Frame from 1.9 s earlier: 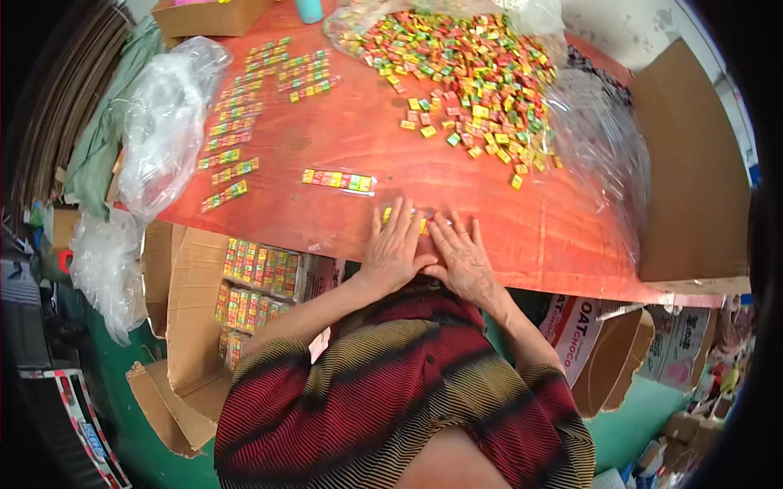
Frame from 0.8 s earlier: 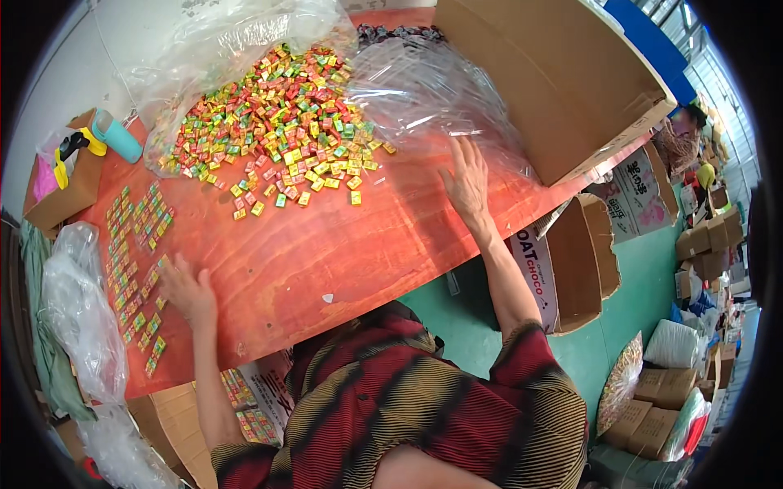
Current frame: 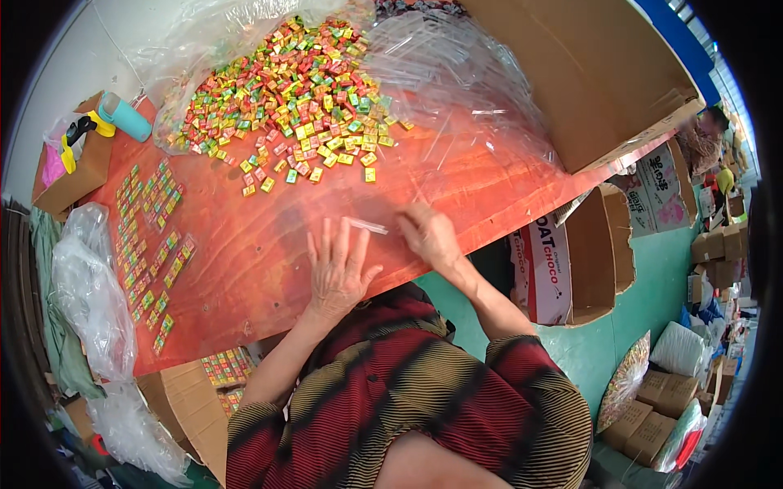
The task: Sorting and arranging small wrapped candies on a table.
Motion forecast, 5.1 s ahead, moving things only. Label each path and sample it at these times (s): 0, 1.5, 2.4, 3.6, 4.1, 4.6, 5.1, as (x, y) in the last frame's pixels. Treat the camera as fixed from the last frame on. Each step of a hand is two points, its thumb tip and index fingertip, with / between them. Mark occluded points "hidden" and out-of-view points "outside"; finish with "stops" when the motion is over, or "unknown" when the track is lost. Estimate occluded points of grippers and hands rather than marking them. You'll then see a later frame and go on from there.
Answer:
clear plastic candy tray: (355, 232) (298, 269) (301, 269) (295, 277) (290, 271) (285, 269) (279, 274)
clear plastic candy tray: hidden hidden (350, 228) (342, 233) (342, 233) (342, 235) (316, 217)
clear plastic candy tray: hidden hidden (444, 170) (428, 179) (417, 221) stops
left hand: (373, 263)/(358, 228) (355, 270)/(342, 263) (353, 276)/(341, 242) (336, 278)/(321, 246) (320, 277)/(309, 247) (310, 280)/(291, 250) (285, 219)/(264, 191)
right hand: (401, 227)/(401, 215) (416, 150)/(409, 128) (391, 233)/(384, 219) (430, 184)/(440, 172) (426, 237)/(419, 219) (374, 246)/(360, 228) (359, 193)/(348, 174)

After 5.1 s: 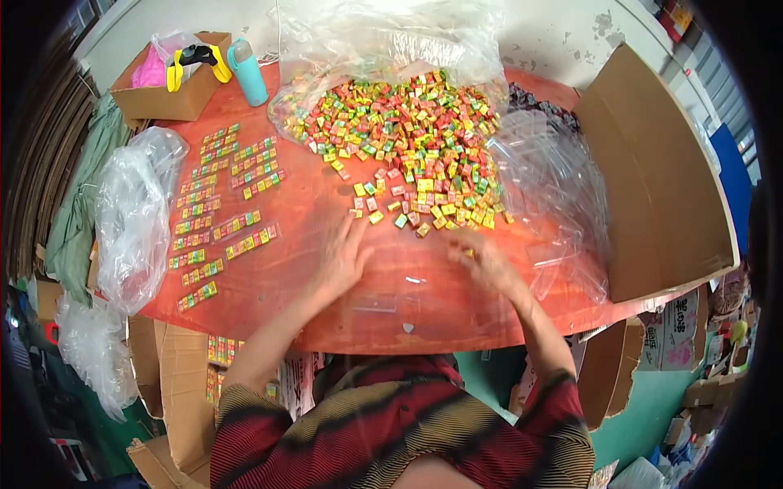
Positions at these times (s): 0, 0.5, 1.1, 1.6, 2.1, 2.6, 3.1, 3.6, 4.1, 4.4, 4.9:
clear plastic candy tray: (367, 302) (367, 302) (367, 302) (367, 302) (367, 302) (353, 315) (371, 313) stops
clear plastic candy tray: (438, 274) (438, 274) (438, 274) (438, 274) (438, 274) (438, 297) (452, 297) (465, 297) stops
handful of wrapped candies: (398, 112) (392, 115) (385, 101) (402, 106) (411, 185) (396, 216) hidden hidden hidden hidden hidden
left hand: (373, 251)/(366, 218) (351, 128)/(336, 111) (376, 84)/(360, 80) (403, 87)/(403, 94) (412, 189)/(412, 174) (384, 320)/(375, 286) (368, 243)/(360, 219) (383, 277)/(377, 253) (377, 253)/(368, 229) (384, 263)/(382, 244) (403, 268)/(402, 247)
right hand: (451, 259)/(447, 238) (444, 124)/(449, 102) (399, 87)/(402, 91) (395, 104)/(393, 98) (415, 201)/(409, 187) (429, 310)/(419, 297) (383, 239)/(372, 219) (441, 282)/(438, 267) (428, 271)/(423, 259) (409, 259)/(403, 247) (426, 246)/(424, 234)

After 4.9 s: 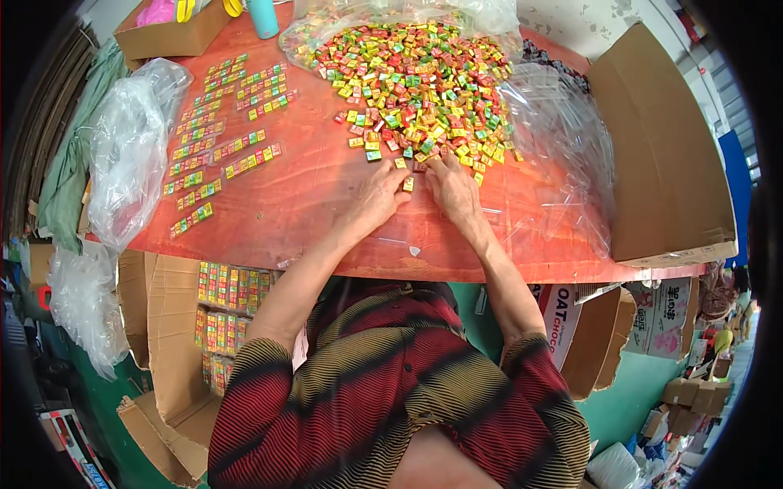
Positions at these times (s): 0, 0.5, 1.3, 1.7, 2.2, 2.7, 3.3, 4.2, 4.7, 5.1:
green wrapped candy: (373, 155) (373, 155) (368, 178) (378, 182) hidden hidden hidden hidden hidden hidden
left hand: (409, 198)/(409, 176) (394, 195)/(394, 177) (370, 193)/(371, 170) (387, 198)/(385, 175) (399, 200)/(400, 181) (409, 200)/(410, 181) (408, 200)/(410, 180) (403, 206)/(403, 187) (384, 205)/(382, 185) (385, 203)/(383, 184)
right hand: (433, 178)/(432, 165) (407, 166)/(405, 157) (416, 192)/(413, 181) (421, 186)/(414, 178) (417, 185)/(416, 177) (450, 160)/(452, 157) (421, 195)/(426, 185) (471, 187)/(477, 182) (398, 200)/(395, 173) (390, 142)/(395, 136)

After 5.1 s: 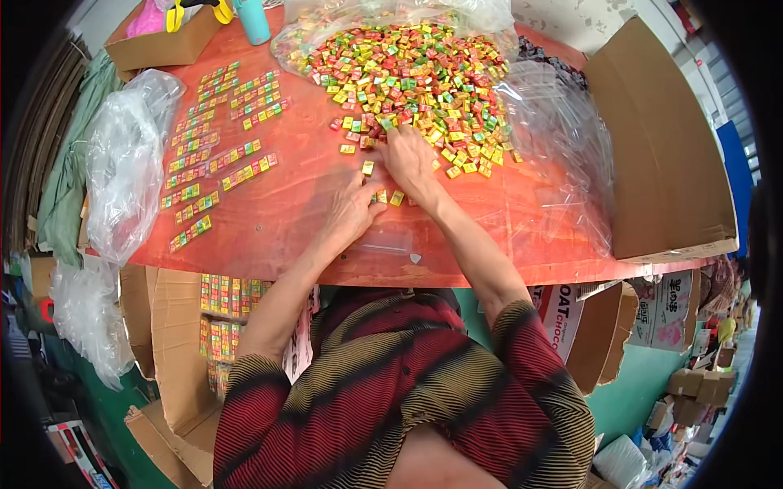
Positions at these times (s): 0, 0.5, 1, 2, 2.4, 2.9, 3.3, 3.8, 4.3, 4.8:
yellow wrapped candy: hidden hidden hidden (381, 195) (381, 195) (377, 195) (380, 196) (371, 218) (361, 240) hidden
yellow wrapped candy: (396, 198) (402, 197) (385, 195) (391, 195) (391, 195) (387, 197) (389, 196) (386, 205) (370, 240) (374, 237)
red wrapped candy: (407, 198) (407, 198) (407, 198) (407, 198) (407, 198) (397, 199) (399, 198) (396, 208) (380, 243) (376, 242)
red wrapped candy: (420, 198) (420, 198) (420, 198) (420, 198) (415, 201) (409, 201) (404, 212) (398, 227) (390, 244) (392, 242)
left hand: (384, 208)/(382, 190) (403, 209)/(403, 191) (385, 208)/(384, 191) (385, 210)/(387, 183) (373, 213)/(377, 183) (373, 210)/(376, 184) (381, 207)/(385, 186) (376, 214)/(379, 198) (364, 261)/(358, 230) (389, 269)/(390, 233)
right hand: (387, 146)/(392, 140) (386, 143)/(385, 140) (409, 208)/(409, 200) (419, 185)/(416, 170) (430, 211)/(424, 187) (426, 211)/(433, 194) (409, 216)/(397, 186) (404, 221)/(394, 194) (402, 257)/(394, 234) (406, 253)/(403, 227)

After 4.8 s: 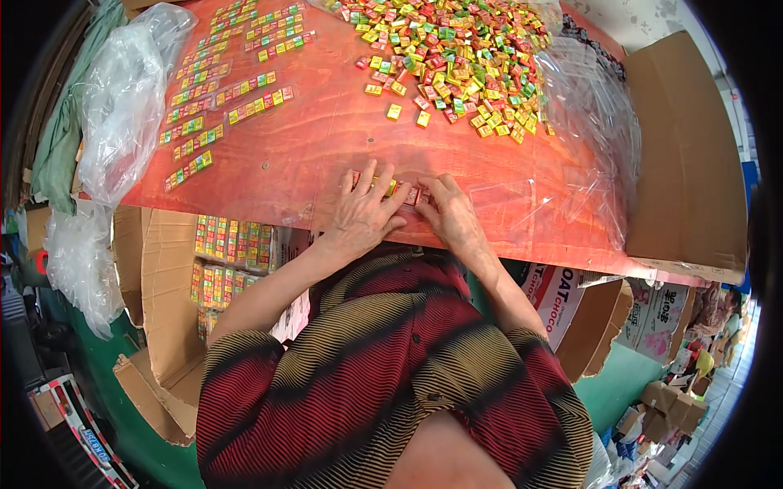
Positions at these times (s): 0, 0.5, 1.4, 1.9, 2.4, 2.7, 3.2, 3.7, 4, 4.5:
clear plastic candy tray: (391, 192) (381, 192) (372, 191) (373, 191) (377, 190) (376, 191) (374, 189) (344, 177) (306, 167) (306, 169)
clear plastic candy tray: (504, 202) (504, 202) (504, 202) (504, 202) (504, 202) (504, 202) (504, 202) (494, 197) (434, 187) (432, 189)
green wrapped candy: hidden hidden (359, 184) (359, 184) (359, 184) (351, 181) (338, 177) (325, 173) (288, 166) (287, 167)
yellow wrapped candy: (390, 188) hidden hidden hidden hidden (375, 189) (372, 188) (333, 173) (309, 164) (309, 166)
red wrapped candy: (412, 196) (404, 196) (404, 196) (404, 196) (404, 196) (404, 196) (396, 191) hidden hidden hidden
yellow wrapped candy: hidden hidden hidden (411, 201) (406, 197) (407, 196) (392, 189) (377, 181) hidden hidden
left hand: (402, 224)/(408, 185) (399, 235)/(395, 184) (404, 242)/(411, 199) (408, 236)/(398, 183) unknown
right hand: (423, 209)/(422, 181) (458, 172)/(461, 155) (481, 141)/(491, 138) (418, 203)/(419, 192) (418, 215)/(412, 198) (415, 207)/(410, 191) (394, 233)/(406, 190) (476, 210)/(476, 195) (434, 203)/(435, 187) (413, 122)/(406, 106)

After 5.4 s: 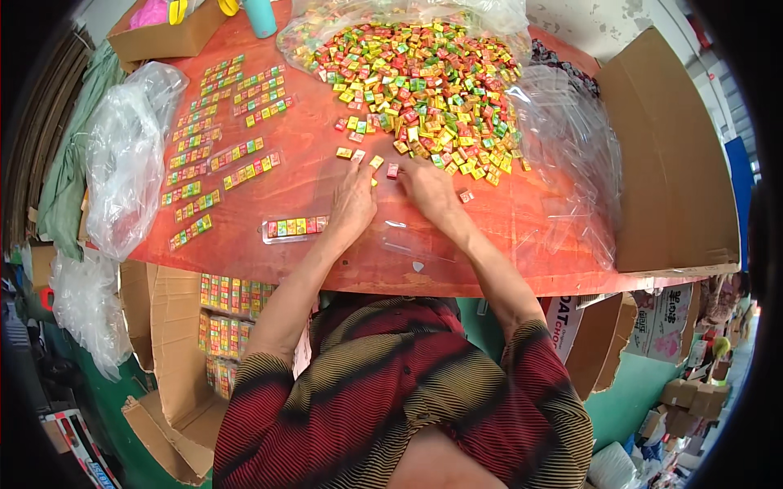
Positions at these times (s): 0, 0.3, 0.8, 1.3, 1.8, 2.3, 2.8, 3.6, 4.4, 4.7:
red wrapped candy: (393, 170) (394, 171) (399, 189) (402, 195) (367, 192) (387, 192) hidden hidden (411, 197) hidden
green wrapped candy: hidden hidden hidden hidden (395, 177) (405, 192) (416, 197) stops
yellow wrapped candy: hidden hidden hidden hidden hidden (428, 182) (432, 199) stops
left hand: (373, 189)/(374, 175) (379, 188)/(382, 167) (393, 199)/(400, 177) (398, 205)/(406, 189) (369, 204)/(368, 189) (393, 205)/(394, 179) (416, 210)/(419, 186) (425, 213)/(426, 185) (414, 212)/(419, 190) (410, 213)/(416, 188)
right hand: (409, 174)/(409, 171) (425, 178)/(425, 167) (429, 207)/(423, 193) (430, 183)/(422, 170) (409, 183)/(401, 175) (427, 194)/(422, 176) (439, 207)/(440, 194) (467, 200)/(468, 189) (439, 214)/(437, 193) (433, 215)/(432, 192)

